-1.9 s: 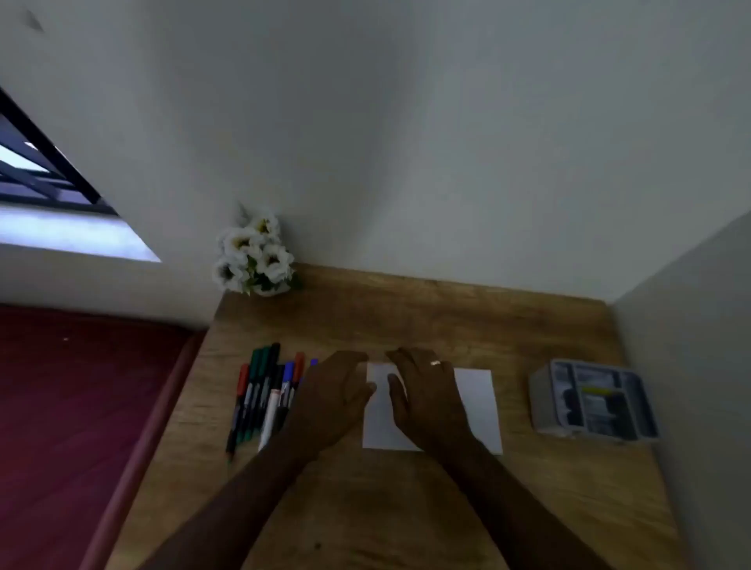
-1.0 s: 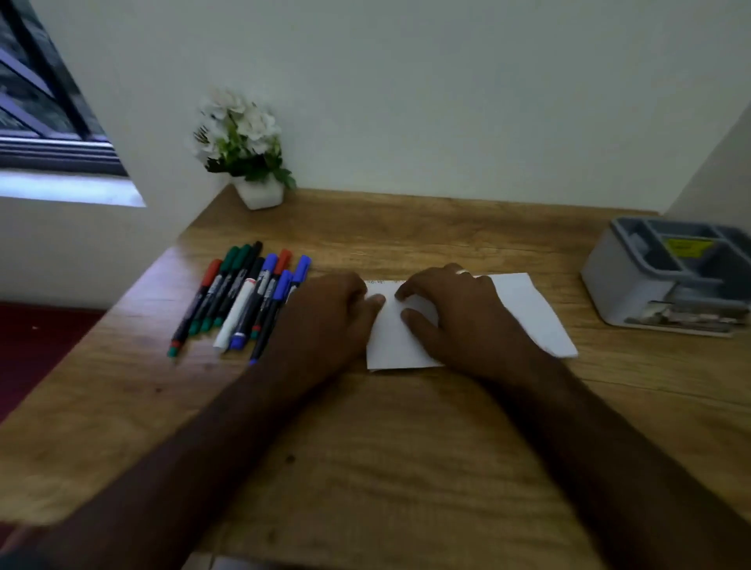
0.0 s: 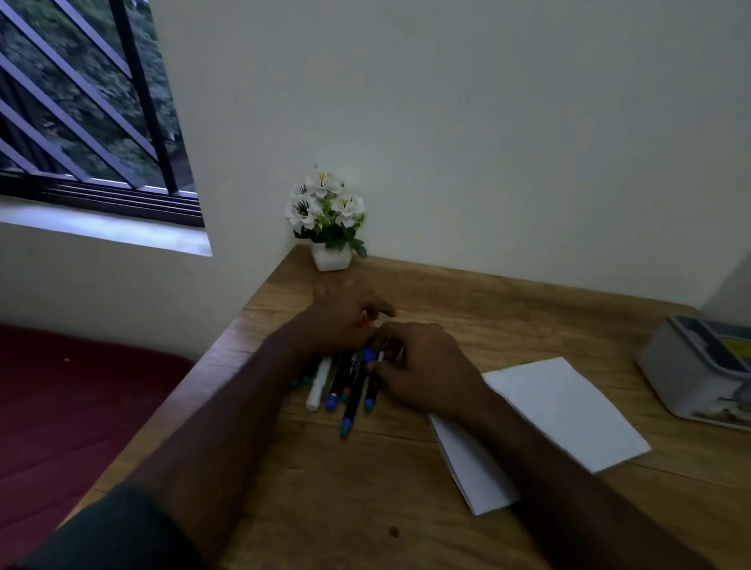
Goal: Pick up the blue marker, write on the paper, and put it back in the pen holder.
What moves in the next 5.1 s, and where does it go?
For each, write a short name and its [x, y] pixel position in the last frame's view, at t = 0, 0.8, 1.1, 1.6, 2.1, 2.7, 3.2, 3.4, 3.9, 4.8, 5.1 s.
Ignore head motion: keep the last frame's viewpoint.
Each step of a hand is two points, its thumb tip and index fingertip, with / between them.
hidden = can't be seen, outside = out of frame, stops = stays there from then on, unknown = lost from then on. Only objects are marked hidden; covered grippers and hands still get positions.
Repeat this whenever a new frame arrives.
blue marker with black barrel: [375, 378] [436, 288] [479, 301] [498, 309] [533, 297] [545, 406] [517, 389] [514, 395] [507, 395] stops
blue marker cap: [382, 320] [397, 297] [432, 313] [449, 324] [431, 331] [444, 346] [443, 373] stops
left hand: [384, 323]/[396, 317] [397, 292]/[397, 302] [438, 315]/[450, 318] [444, 324]/[458, 337] [427, 332]/[455, 307] [468, 393]/[460, 351] [455, 391]/[460, 353] [452, 395]/[459, 356] stops
right hand: [370, 362]/[371, 351] [442, 295]/[445, 287] [456, 276]/[454, 308] [467, 285]/[473, 315] [504, 272]/[505, 301] [505, 386]/[487, 403] [459, 394]/[462, 403] [459, 393]/[463, 409] [454, 392]/[459, 405] stops

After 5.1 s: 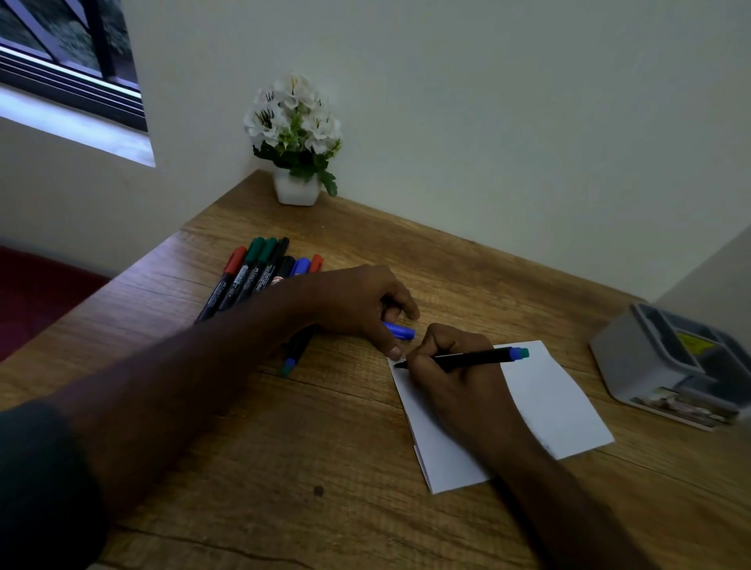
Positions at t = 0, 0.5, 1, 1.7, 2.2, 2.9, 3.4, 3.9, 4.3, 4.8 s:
blue marker with black barrel: [461, 360] [465, 360] [466, 360] [468, 360] [469, 359] [481, 361] stops
right hand: [408, 349]/[415, 368] [406, 347]/[418, 369] [410, 351]/[418, 368] [408, 348]/[421, 368] [412, 344]/[422, 366] [427, 351]/[432, 369] [422, 348]/[426, 367] [422, 349]/[427, 367] stops

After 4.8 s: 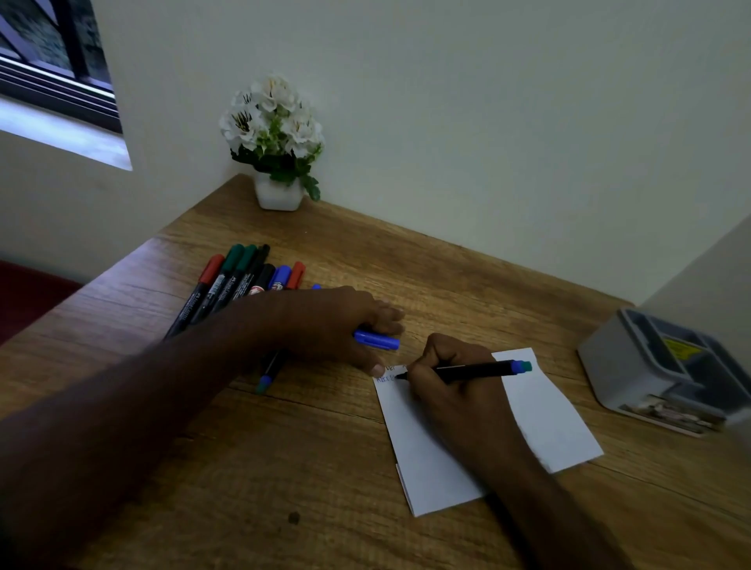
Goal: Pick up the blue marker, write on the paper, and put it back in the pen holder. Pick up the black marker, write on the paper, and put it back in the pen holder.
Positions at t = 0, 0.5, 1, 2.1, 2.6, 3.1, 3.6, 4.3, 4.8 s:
blue marker with black barrel: [464, 371] [497, 354] [528, 348] [489, 343] [582, 282] outside outside outside outside
blue marker cap: [377, 341] [386, 344] [416, 315] [429, 333] [539, 317] outside outside outside outside
left hand: [386, 368]/[410, 320] [380, 340]/[392, 330] [414, 316]/[431, 307] [427, 336]/[437, 328] [491, 327]/[485, 321] [687, 359]/[682, 349] [677, 358]/[677, 350] [370, 297]/[366, 303] [256, 293]/[261, 300]
right hand: [411, 362]/[413, 377] [451, 331]/[447, 352] [492, 324]/[483, 337] [449, 331]/[460, 339] [556, 308]/[535, 298] outside outside [405, 310]/[409, 318] [296, 313]/[317, 303]

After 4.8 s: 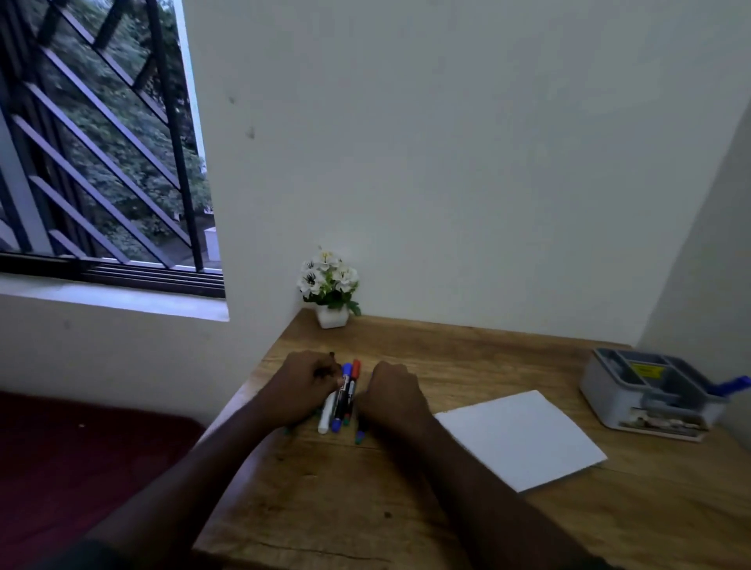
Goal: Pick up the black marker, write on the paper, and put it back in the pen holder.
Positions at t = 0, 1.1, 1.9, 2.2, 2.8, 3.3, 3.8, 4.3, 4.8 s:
blue marker with black barrel and green end: [361, 425] [468, 364] [486, 384] [480, 390] stops
blue marker cap: hidden [449, 369] [438, 394] stops
left hand: [337, 381]/[341, 384] [442, 365]/[443, 361] [444, 408]/[449, 377] stops
right hand: [362, 390]/[374, 382] [462, 370]/[464, 370] [463, 371]/[454, 386] [442, 400]/[451, 411] [444, 405]/[458, 417] [446, 406]/[460, 419] [447, 404]/[461, 417] [449, 405]/[462, 417] [456, 404]/[465, 413]

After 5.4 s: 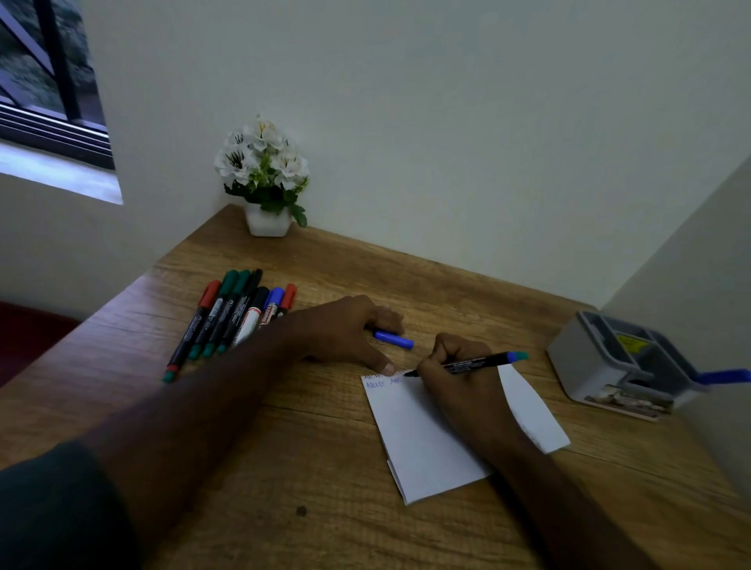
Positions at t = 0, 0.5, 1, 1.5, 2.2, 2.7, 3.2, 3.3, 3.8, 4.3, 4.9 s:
blue marker with black barrel and green end: [466, 365] [464, 368] [464, 368] [466, 367] [470, 363] [467, 363] [510, 347] [515, 348] [519, 346] [496, 346] [529, 309]
blue marker cap: [393, 340] [394, 339] [393, 340] [393, 340] [394, 340] [393, 340] [393, 341] [396, 331] [425, 327] [444, 342] [474, 325]
left hand: [395, 368]/[407, 324] [394, 368]/[408, 325] [393, 369]/[408, 324] [394, 369]/[408, 326] [395, 369]/[409, 325] [393, 370]/[408, 324] [393, 343]/[404, 329] [395, 332]/[407, 321] [415, 320]/[428, 329] [431, 337]/[432, 351] [467, 319]/[463, 343]
right hand: [420, 361]/[428, 378] [415, 363]/[427, 379] [417, 365]/[429, 380] [418, 362]/[431, 378] [423, 360]/[434, 376] [423, 359]/[437, 374] [462, 330]/[465, 340] [478, 334]/[474, 340] [481, 334]/[486, 349] [457, 334]/[474, 351] [491, 312]/[475, 310]

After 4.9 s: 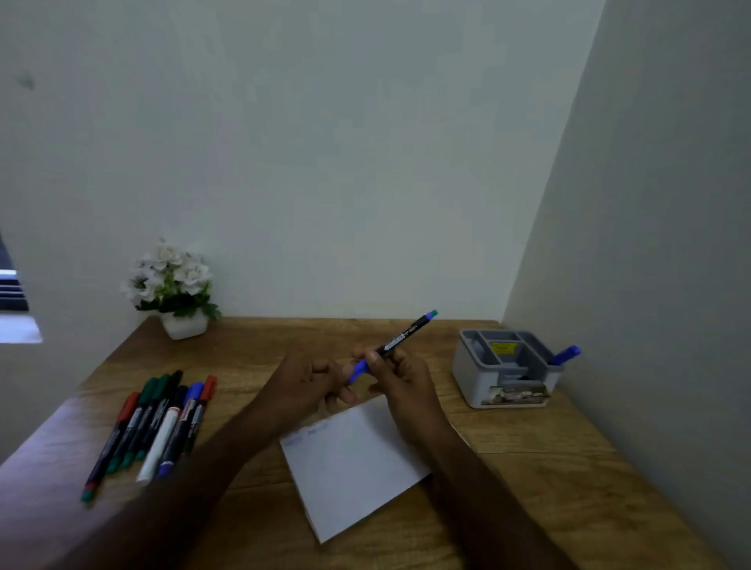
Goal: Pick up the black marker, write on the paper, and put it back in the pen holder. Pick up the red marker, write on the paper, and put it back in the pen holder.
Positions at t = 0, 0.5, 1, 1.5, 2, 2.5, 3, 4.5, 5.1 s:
blue marker with black barrel and green end: [393, 344] [562, 313] [564, 339] [564, 354] stops
red marker with black barrel: [199, 414] [199, 414] [199, 414] [199, 414] [199, 414] [228, 389] [284, 377] [386, 365] [376, 388]
blue marker cap: [359, 369] [584, 306] [564, 338] hidden hidden hidden hidden hidden hidden
red marker cap: [208, 388] [208, 388] [208, 388] [208, 388] [220, 383] [232, 378] [267, 370] [323, 396] [318, 402]
left hand: [350, 366]/[353, 386] [477, 336]/[465, 352] [492, 343]/[479, 353] [379, 346]/[368, 361] [148, 397]/[139, 420] [164, 396]/[158, 410] [258, 375]/[266, 358] [321, 393]/[325, 385] [320, 420]/[330, 381]
right hand: [369, 354]/[358, 356] [564, 309]/[566, 308] [541, 352]/[555, 346] [432, 321]/[436, 326] [197, 412]/[183, 415] [223, 409]/[227, 386] [275, 377]/[278, 371] [371, 335]/[344, 355] [345, 401]/[346, 408]

